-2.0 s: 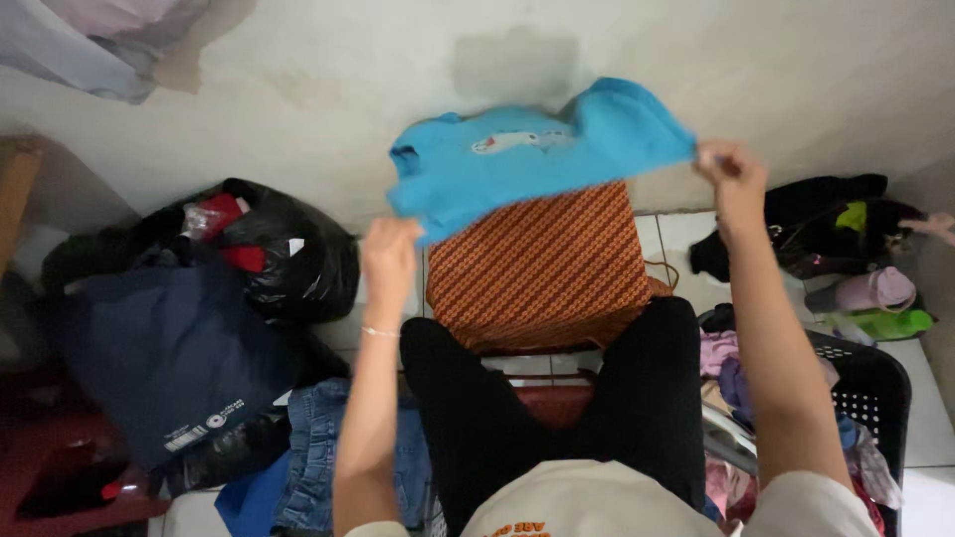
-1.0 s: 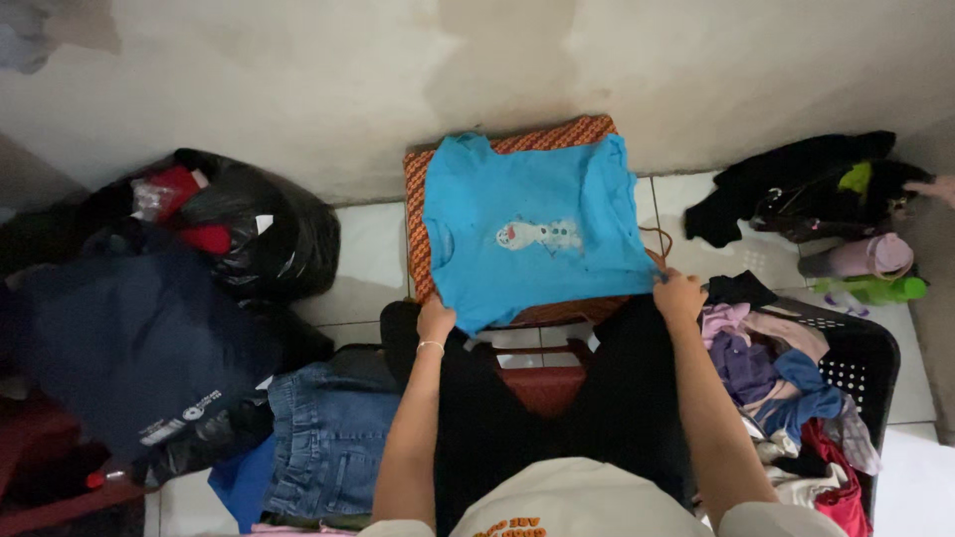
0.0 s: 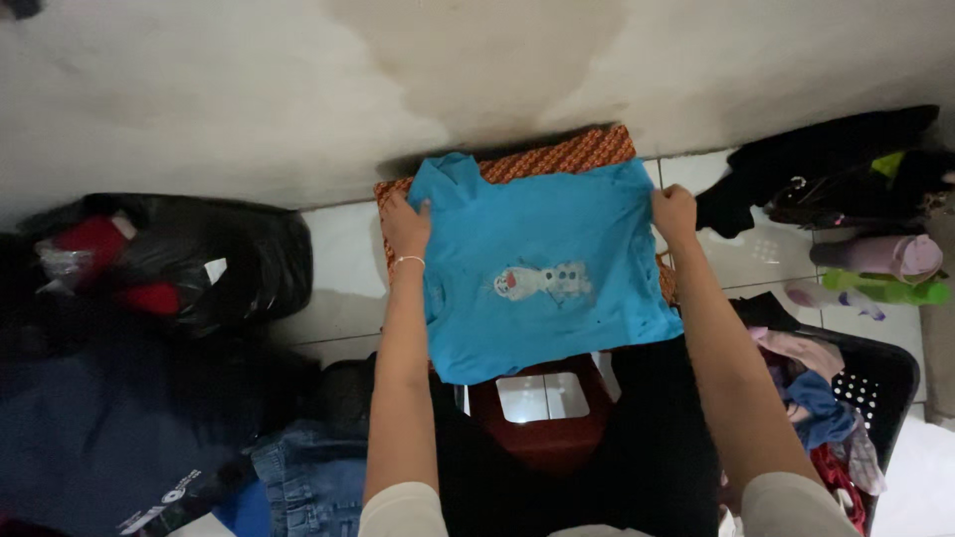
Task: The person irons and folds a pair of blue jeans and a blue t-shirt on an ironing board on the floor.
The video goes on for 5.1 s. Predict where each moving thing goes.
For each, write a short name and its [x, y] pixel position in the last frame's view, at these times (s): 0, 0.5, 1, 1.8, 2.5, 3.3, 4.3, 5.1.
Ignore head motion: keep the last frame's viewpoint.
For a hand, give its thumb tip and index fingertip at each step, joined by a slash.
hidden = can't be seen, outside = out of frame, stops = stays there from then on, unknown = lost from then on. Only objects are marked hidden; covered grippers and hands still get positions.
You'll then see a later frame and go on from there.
blue t-shirt with snowman print: [540, 265] [528, 253] [528, 248] [531, 246] [538, 235] [528, 242] [512, 238] [527, 233]
clothes iron with orange cord: hidden hidden hidden hidden hidden [742, 461] [565, 318] [634, 254]
left hand: [427, 203]/[401, 194] [382, 181]/[377, 190] [449, 287]/[427, 267] [468, 298]/[446, 274] [440, 316]/[420, 305] [430, 315]/[424, 315] [441, 319]/[420, 321] [436, 307]/[436, 313]
right hand: [653, 185]/[661, 192] [640, 141]/[650, 145] [638, 246]/[653, 238] [657, 278]/[672, 280] [746, 352]/[781, 367] [761, 418]/[723, 415] [564, 297]/[587, 272] [622, 218]/[657, 213]

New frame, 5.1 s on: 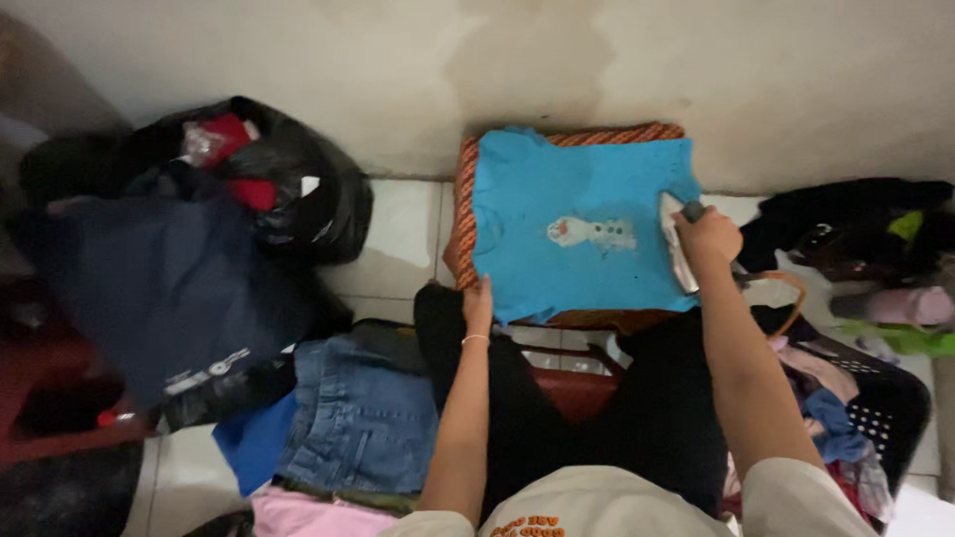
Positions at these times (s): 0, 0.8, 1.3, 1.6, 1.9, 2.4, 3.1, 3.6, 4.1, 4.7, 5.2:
clothes iron with orange cord: [680, 242] [639, 161] [669, 207] [661, 275] [732, 258] [787, 414] [779, 429] stops
left hand: [487, 274]/[484, 282] [477, 282]/[476, 291] [483, 277]/[481, 289] [484, 275]/[480, 285] [485, 278]/[478, 285] [493, 276]/[472, 285] [505, 298]/[496, 290] [498, 311]/[494, 310] [496, 314]/[480, 297] [538, 324]/[519, 302] [522, 335]/[516, 303]
right hand: [671, 217]/[700, 220] [623, 164]/[649, 164] [616, 230]/[634, 218] [595, 316]/[605, 292] [686, 252]/[712, 249] [745, 376]/[771, 396] [747, 367]/[762, 374] [674, 276]/[699, 267] [599, 325]/[606, 308] [534, 336]/[526, 316] [536, 343]/[528, 320]

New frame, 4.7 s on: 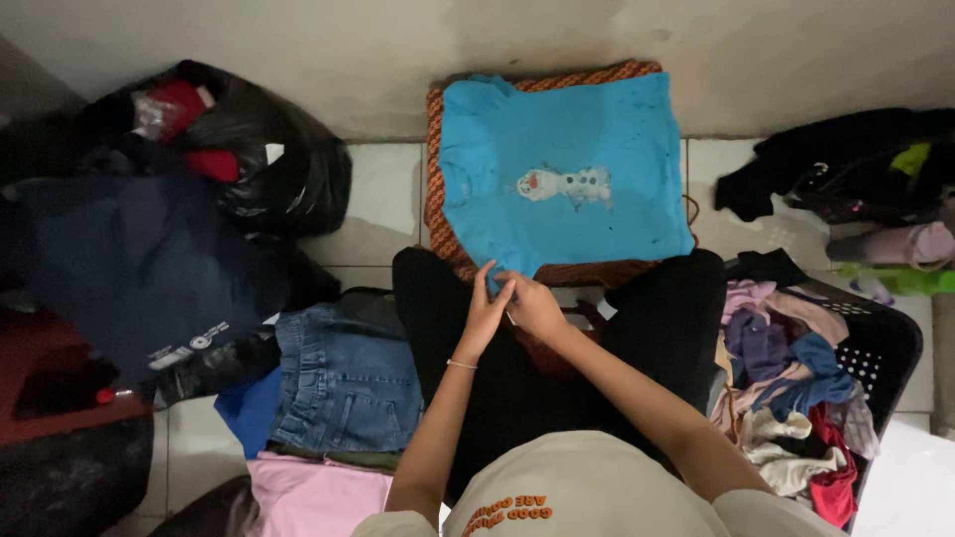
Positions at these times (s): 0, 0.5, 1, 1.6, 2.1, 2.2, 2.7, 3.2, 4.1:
blue t-shirt with snowman print: [561, 178] [568, 174] [573, 172] [577, 173] [569, 172] [566, 173] [562, 178] [561, 148] [567, 154]
left hand: [512, 284]/[493, 261] [498, 295]/[490, 263] [489, 300]/[487, 267] [493, 302]/[487, 286] [489, 258]/[468, 243] [480, 244]/[452, 235] [478, 254]/[473, 254] [450, 183]/[440, 178] [460, 212]/[448, 223]
right hand: [507, 296]/[498, 276] [509, 304]/[498, 281] [516, 300]/[505, 281] [553, 285]/[547, 263] [649, 232]/[665, 221] [664, 229]/[688, 217] [675, 231]/[692, 222] [702, 169]/[699, 167] [680, 197]/[682, 203]

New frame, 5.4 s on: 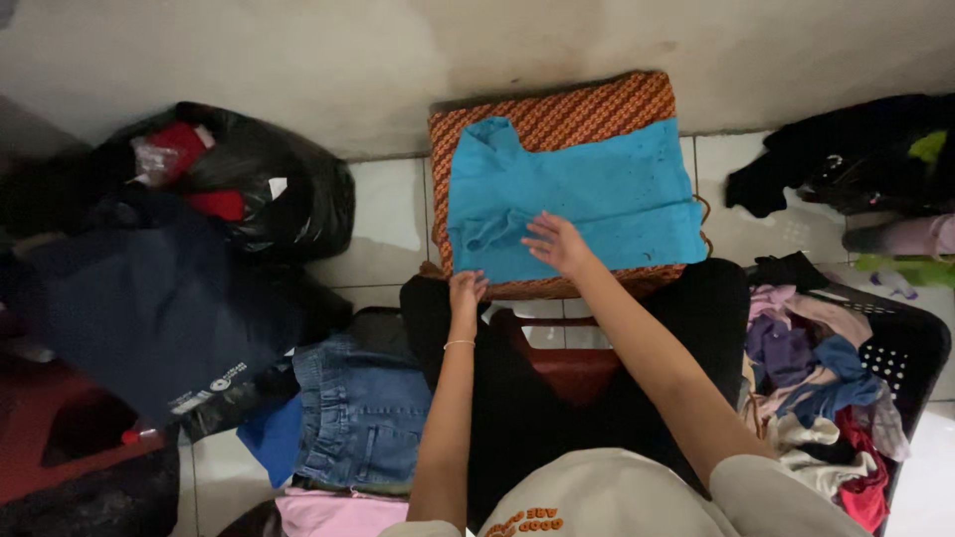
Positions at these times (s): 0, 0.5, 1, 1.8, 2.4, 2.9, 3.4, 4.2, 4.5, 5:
blue t-shirt with snowman print: [571, 206] [567, 206] [568, 203] [571, 204] [574, 203] [573, 219] [570, 217] [577, 226] [578, 229] [566, 226]
left hand: [470, 267]/[471, 266] [460, 261]/[479, 261] [478, 258]/[465, 264] [476, 267]/[472, 278] [512, 226]/[500, 202] [478, 197]/[458, 168] [475, 167]/[466, 166] [498, 233]/[483, 223] [488, 230]/[482, 230] [475, 248]/[467, 240]
right hand: [545, 212]/[534, 219] [509, 238]/[518, 237] [521, 258]/[523, 251] [532, 258]/[527, 248] [590, 203]/[606, 166] [656, 149]/[667, 122] [672, 151]/[671, 139] [516, 251]/[525, 230] [502, 231]/[513, 217] [515, 253]/[518, 240]

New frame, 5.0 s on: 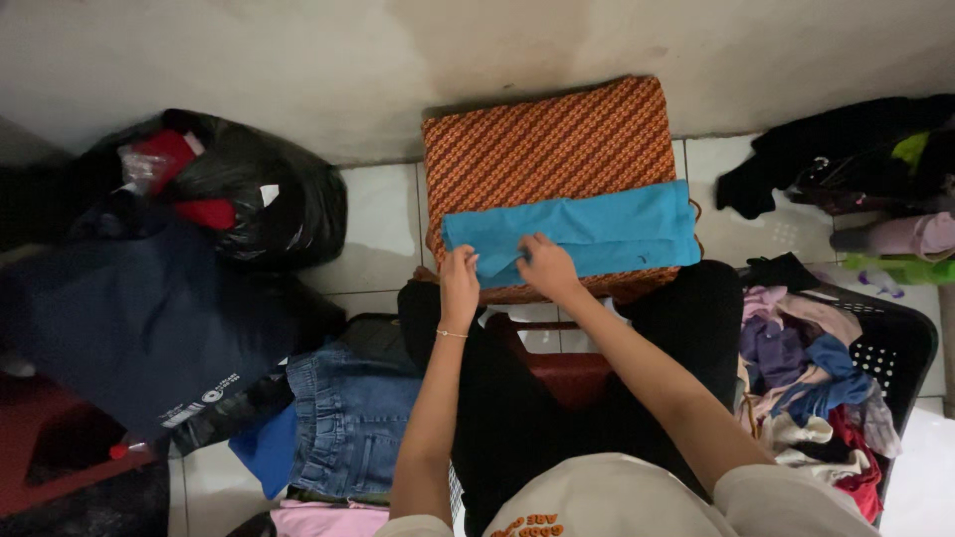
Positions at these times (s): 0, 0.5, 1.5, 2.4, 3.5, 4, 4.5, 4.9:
left hand: [479, 256]/[471, 248] [496, 274]/[491, 251] [467, 304]/[458, 281] [471, 258]/[458, 253] [510, 270]/[494, 238] [510, 271]/[493, 239] [510, 271]/[494, 240] [530, 280]/[516, 245]
right hand: [520, 261]/[523, 248] [519, 259]/[522, 248] [528, 284]/[521, 273] [527, 243]/[536, 230] [687, 242]/[682, 214] [665, 186]/[681, 192] [668, 213]/[685, 217] [675, 221]/[676, 219]

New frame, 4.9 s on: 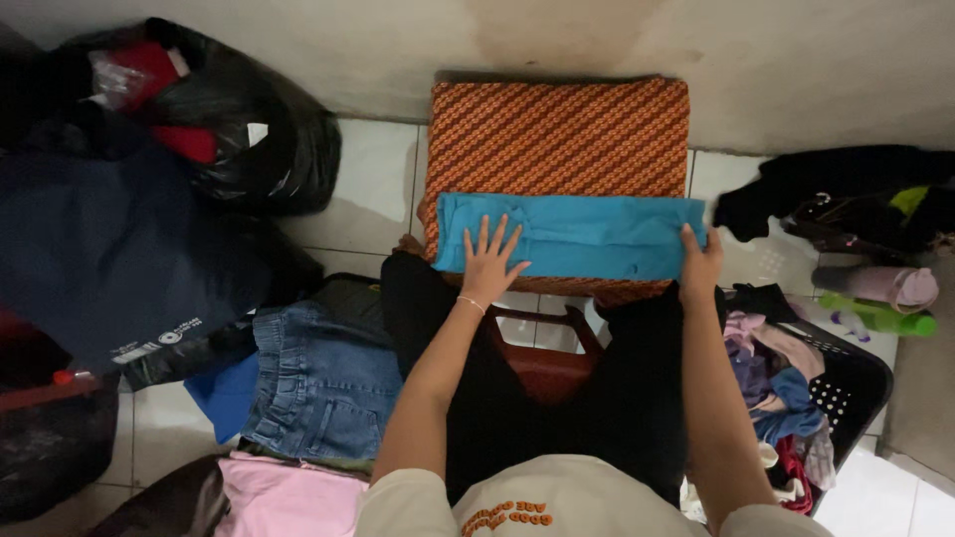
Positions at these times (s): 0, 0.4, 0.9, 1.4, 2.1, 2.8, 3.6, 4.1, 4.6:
blue t-shirt with snowman print: [570, 236] [505, 232] [493, 228] [495, 230] [501, 239] [501, 237] [549, 265] [626, 200] [571, 187]
left hand: [528, 263]/[519, 225] [460, 232]/[476, 216] [455, 221]/[448, 206] [446, 214]/[430, 203] [452, 192]/[444, 195] [462, 230]/[458, 218] [528, 302]/[566, 314] [616, 243]/[611, 221] [523, 238]/[520, 231]
right hand: [686, 226]/[687, 224] [478, 247]/[496, 205] [512, 247]/[522, 213] [523, 250]/[543, 215] [545, 197]/[551, 188] [542, 238]/[571, 217] [582, 285]/[586, 265] [651, 266]/[660, 243] [732, 348]/[744, 346]

